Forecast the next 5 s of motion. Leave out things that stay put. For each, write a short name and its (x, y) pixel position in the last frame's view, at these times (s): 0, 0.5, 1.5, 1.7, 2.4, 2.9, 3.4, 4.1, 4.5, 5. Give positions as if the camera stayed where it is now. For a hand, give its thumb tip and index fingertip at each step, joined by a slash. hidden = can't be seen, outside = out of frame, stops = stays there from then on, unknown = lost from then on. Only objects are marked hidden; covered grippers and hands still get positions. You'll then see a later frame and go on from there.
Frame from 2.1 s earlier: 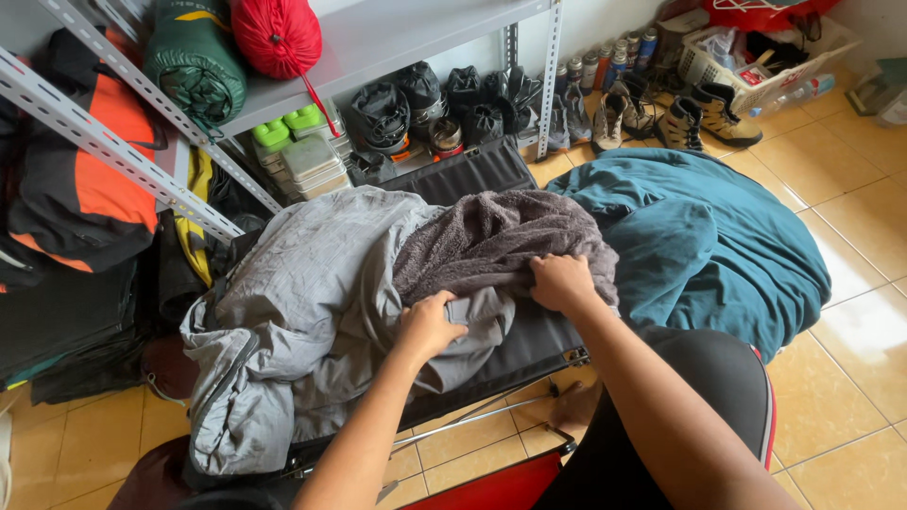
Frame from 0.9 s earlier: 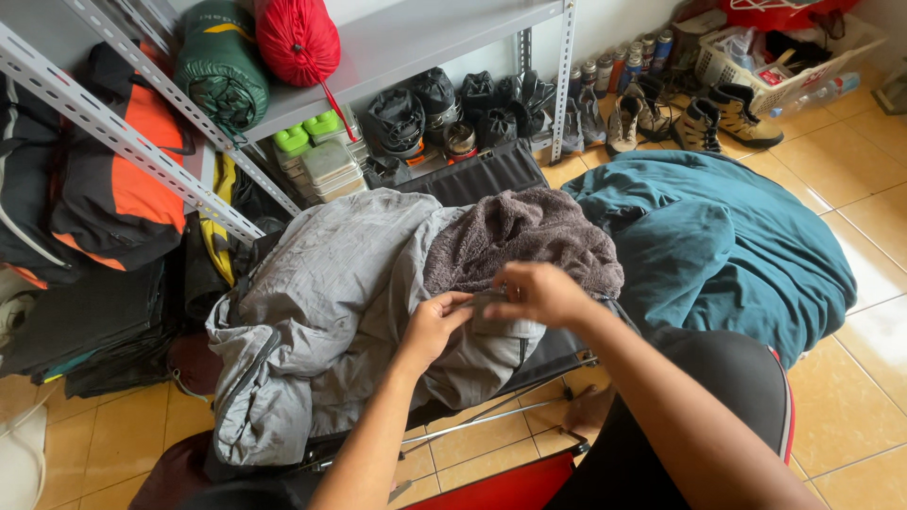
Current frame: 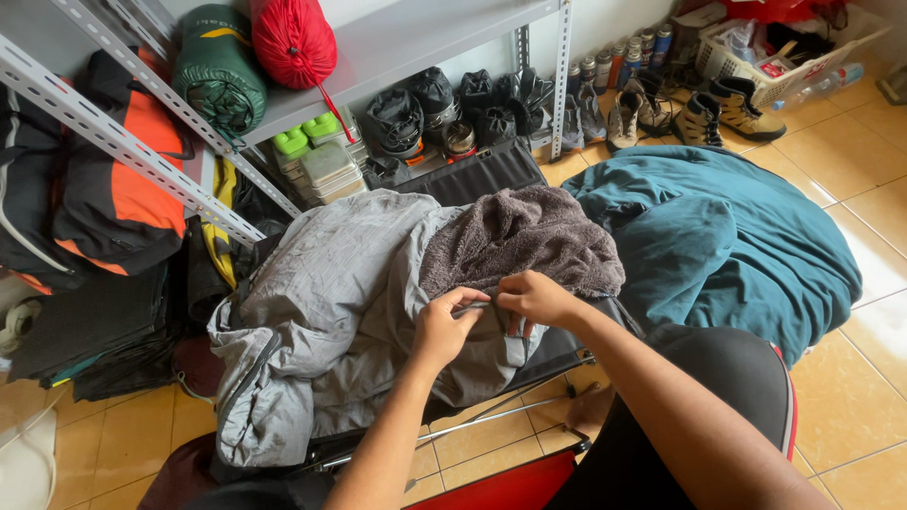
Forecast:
left hand: (485, 309)/(489, 298) (482, 301)/(482, 304) (461, 306)/(457, 300) (466, 305)/(468, 302) (462, 308)/(474, 306) (445, 296)/(444, 290) (494, 294)/(494, 287) (504, 304)/(506, 296) (481, 283)/(487, 285) (524, 283)/(523, 290)
right hand: (495, 303)/(498, 314) (493, 290)/(501, 301) (580, 271)/(581, 273) (508, 299)/(506, 277) (508, 306)/(505, 295) (503, 293)/(501, 289) (508, 282)/(513, 281) (509, 288)/(523, 290) (502, 282)/(506, 283) (520, 294)/(523, 290)

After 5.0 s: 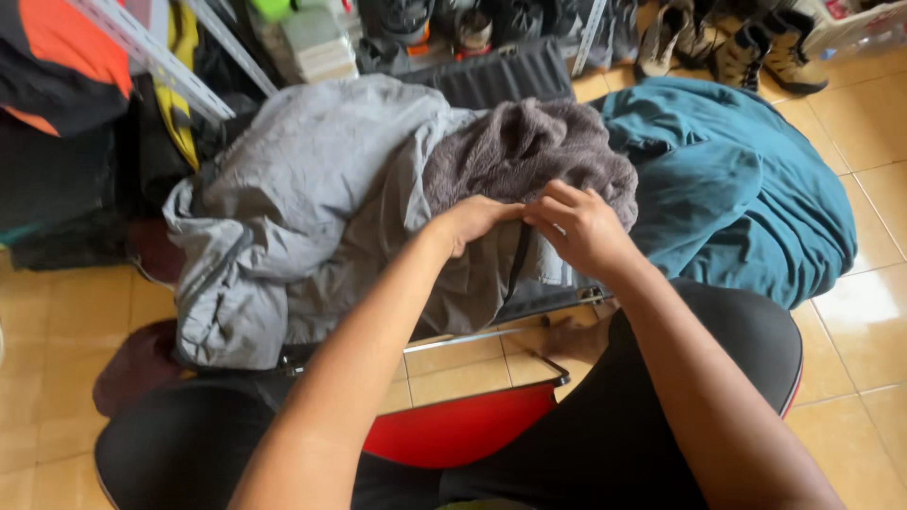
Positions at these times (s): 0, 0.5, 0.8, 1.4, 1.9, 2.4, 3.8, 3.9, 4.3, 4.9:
grey sleeping bag with brown fleece lining: (385, 195) (371, 196) (368, 202) (367, 203) (368, 208) (371, 204) (382, 205) (381, 203) (386, 202) (378, 202)
left hand: (528, 208)/(523, 215) (567, 202)/(559, 206) (562, 193)/(562, 195) (536, 237)/(541, 210) (524, 241)/(521, 220) (541, 240)/(531, 245) (508, 278)/(509, 293) (494, 283)/(494, 296) (453, 304)/(451, 314) (453, 293)/(453, 300)
right hand: (527, 222)/(531, 217) (560, 224)/(560, 220) (560, 225)/(556, 222) (550, 221)/(553, 216) (532, 215)/(532, 228) (528, 217)/(532, 228) (571, 183)/(588, 199) (571, 183)/(585, 196) (570, 186)/(583, 195) (467, 286)/(474, 284)

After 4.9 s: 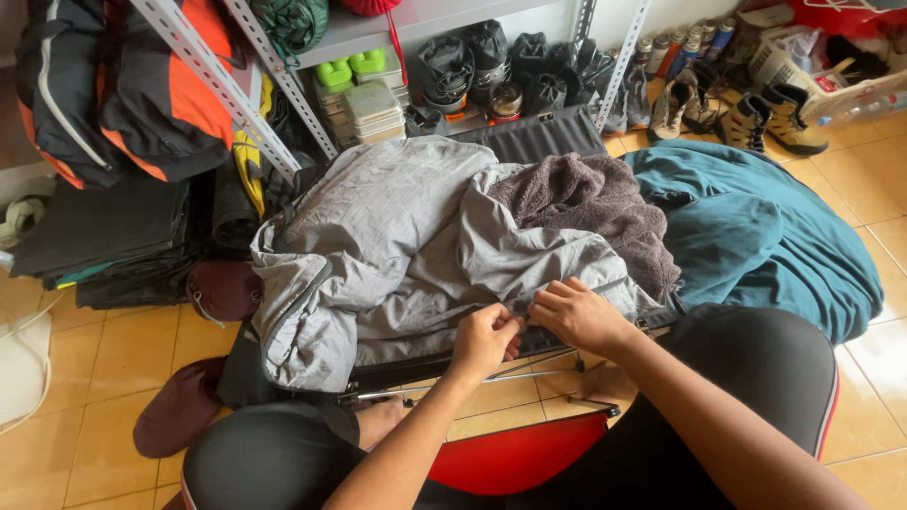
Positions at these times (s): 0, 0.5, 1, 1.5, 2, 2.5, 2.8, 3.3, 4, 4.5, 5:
grey sleeping bag with brown fleece lining: (456, 241) (459, 239) (455, 239) (452, 244) (457, 241) (461, 248) (462, 251) (454, 248) (493, 243) (483, 246) (476, 246)
left hand: (521, 323)/(520, 330) (499, 331)/(497, 339) (452, 341)/(451, 349) (404, 317)/(398, 304) (352, 277)/(329, 264) (512, 267)/(519, 228) (444, 296)/(454, 269) (291, 279)/(280, 274) (421, 321)/(427, 304) (475, 357)/(462, 348) (469, 349)/(455, 354)
right hand: (534, 316)/(540, 315) (547, 311)/(557, 309) (550, 308)/(555, 302) (478, 332)/(489, 331) (484, 348)/(488, 341) (490, 343)/(499, 340) (521, 288)/(499, 238) (573, 217)/(552, 208) (650, 243)/(641, 229) (485, 349)/(492, 341) (480, 350)/(488, 344)

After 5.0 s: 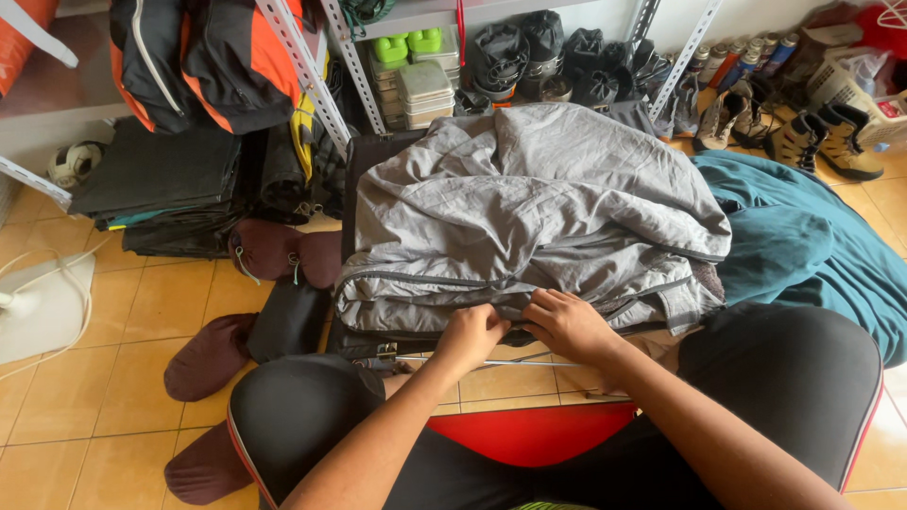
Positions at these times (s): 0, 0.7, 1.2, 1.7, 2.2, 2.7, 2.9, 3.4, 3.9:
left hand: (511, 323)/(496, 328) (507, 331)/(502, 335) (498, 329)/(492, 338) (435, 304)/(431, 316) (444, 303)/(438, 315) (433, 301)/(423, 314) (430, 300)/(422, 312) (416, 308)/(416, 319) (382, 306)/(383, 316)
right hand: (524, 325)/(532, 320) (523, 328)/(532, 325) (527, 326)/(536, 328) (565, 293)/(574, 293) (466, 314)/(465, 288) (440, 305)/(454, 299) (441, 300)/(454, 296) (484, 287)/(495, 286) (487, 294)/(491, 292)

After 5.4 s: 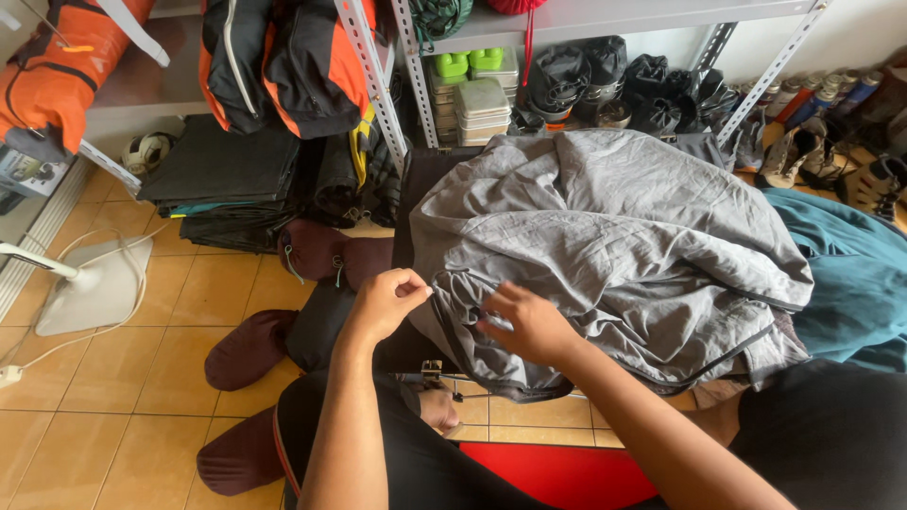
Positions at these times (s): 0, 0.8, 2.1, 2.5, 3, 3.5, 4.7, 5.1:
grey sleeping bag with brown fleece lining: (607, 258) (594, 257) (596, 256) (598, 260) (593, 263) (596, 264) (582, 264) (578, 264)
left hand: (431, 294)/(427, 293) (417, 287)/(412, 291) (447, 305)/(443, 278) (397, 284)/(407, 275) (497, 294)/(504, 284) (483, 279)/(500, 274) (514, 283)/(520, 277) (496, 276)/(502, 270)
right hand: (480, 330)/(489, 317) (430, 289)/(426, 272) (457, 273)/(470, 280) (482, 272)/(494, 277) (505, 283)/(518, 288) (515, 271)/(530, 281) (552, 283)/(566, 290) (578, 283)/(589, 291)

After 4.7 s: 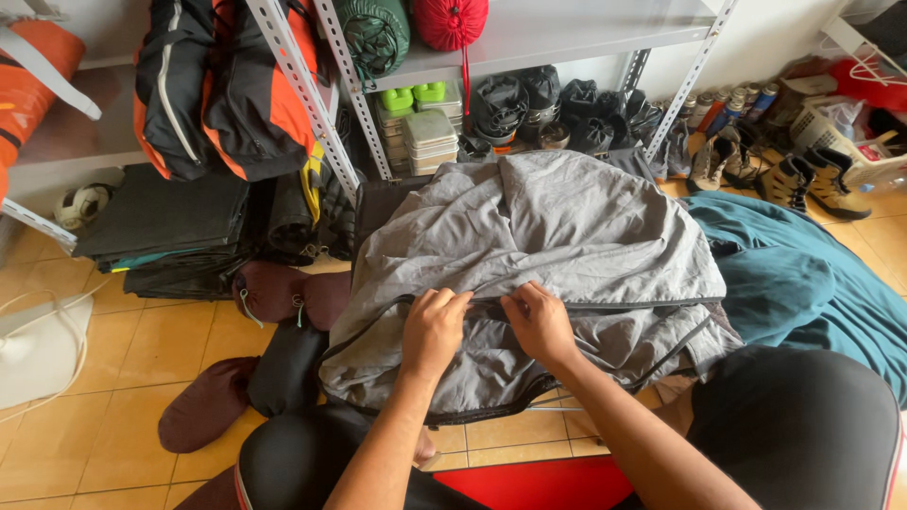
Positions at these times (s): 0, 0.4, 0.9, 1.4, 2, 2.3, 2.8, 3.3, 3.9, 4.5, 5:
left hand: (466, 305)/(471, 298) (447, 300)/(452, 294) (452, 318)/(455, 287) (539, 331)/(537, 298) (460, 297)/(467, 295) (457, 303)/(459, 278) (509, 305)/(512, 299) (487, 300)/(489, 294) (451, 287)/(457, 283) (459, 299)/(465, 258) (519, 317)/(522, 309)
right hand: (503, 301)/(516, 306) (528, 298)/(539, 305) (558, 312)/(563, 315) (543, 316)/(550, 318) (570, 304)/(577, 307) (557, 307)/(563, 309) (534, 315)/(543, 320) (544, 313)/(552, 317) (550, 316)/(557, 321) (538, 319)/(535, 316) (524, 329)/(533, 336)

